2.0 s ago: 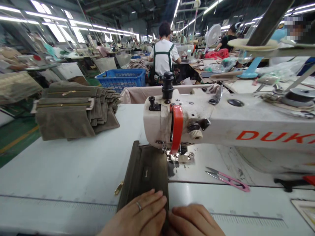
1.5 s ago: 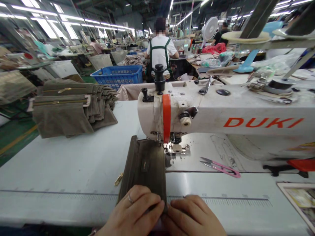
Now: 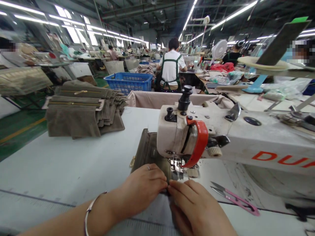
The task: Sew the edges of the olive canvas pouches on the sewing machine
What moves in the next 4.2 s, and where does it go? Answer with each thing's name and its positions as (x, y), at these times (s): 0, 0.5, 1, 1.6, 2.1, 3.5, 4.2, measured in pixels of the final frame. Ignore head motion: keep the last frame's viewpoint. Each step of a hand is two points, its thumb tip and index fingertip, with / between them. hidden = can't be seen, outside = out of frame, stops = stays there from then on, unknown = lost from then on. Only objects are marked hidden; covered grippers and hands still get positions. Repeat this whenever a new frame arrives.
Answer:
olive canvas pouch: (151, 157) (151, 143) (150, 141) (138, 188) (139, 188) (144, 148) (141, 155)
left hand: (165, 186)/(170, 189) (166, 166)/(168, 170) (164, 160)/(167, 164) (165, 195)/(171, 183) (168, 214)/(171, 198) (160, 173)/(166, 170) (166, 170)/(170, 172)
right hand: (178, 202)/(167, 191) (178, 184)/(170, 168) (177, 183)/(170, 169) (184, 187)/(172, 182) (182, 192)/(172, 192) (185, 175)/(183, 178) (179, 176)/(172, 177)

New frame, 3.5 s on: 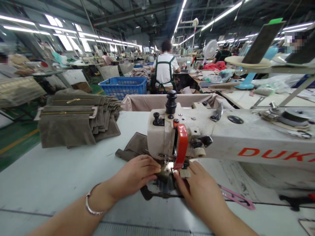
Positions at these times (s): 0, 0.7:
olive canvas pouch: (140, 152) (138, 159)
left hand: (157, 176)/(162, 173) (163, 172)/(167, 174)
right hand: (182, 176)/(180, 179) (176, 177)/(169, 179)

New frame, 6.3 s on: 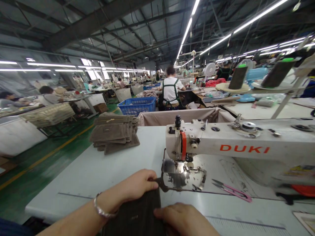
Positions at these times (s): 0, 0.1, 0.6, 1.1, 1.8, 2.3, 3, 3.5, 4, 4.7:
olive canvas pouch: (135, 211) (141, 194) (154, 176) (153, 175) (155, 177) (156, 173) (157, 167) stops
left hand: (157, 187)/(154, 189) (161, 171)/(160, 171) (172, 174)/(178, 171) (172, 173)/(179, 172) (177, 199)/(179, 176) (170, 185)/(180, 178) (172, 181)/(180, 178) (175, 184)/(179, 184) (177, 182)/(179, 185) (174, 177)/(180, 177)
right hand: (164, 230)/(153, 218) (166, 201)/(162, 199) (180, 188)/(174, 184) (180, 189)/(174, 185) (205, 194)/(184, 184) (188, 189)/(180, 188) (184, 193)/(176, 191) (189, 192)/(181, 190) (186, 191)/(179, 189) (181, 184)/(178, 185)

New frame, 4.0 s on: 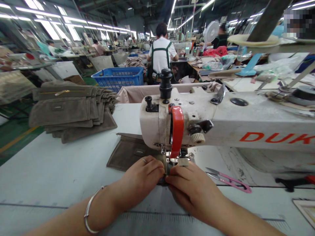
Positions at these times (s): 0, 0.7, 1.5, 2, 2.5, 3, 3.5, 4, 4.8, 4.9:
olive canvas pouch: (137, 156) (135, 156) (135, 156) (138, 149) (138, 148) (137, 148) (137, 147) (137, 147) (138, 142) (139, 140)
left hand: (162, 174)/(164, 177) (158, 170)/(166, 168) (160, 172)/(167, 169) (162, 165)/(166, 166) (162, 167)/(165, 170) (161, 167)/(165, 170) (162, 165)/(166, 167) (164, 165)/(165, 170) (161, 157)/(165, 160) (161, 156)/(164, 158)
right hand: (173, 185)/(165, 183) (167, 177)/(164, 177) (168, 186)/(161, 183) (168, 181)/(162, 176) (170, 182)/(162, 176) (175, 183)/(168, 181) (176, 176)/(168, 169) (176, 178)/(165, 170) (174, 171)/(165, 160) (174, 169)/(165, 159)

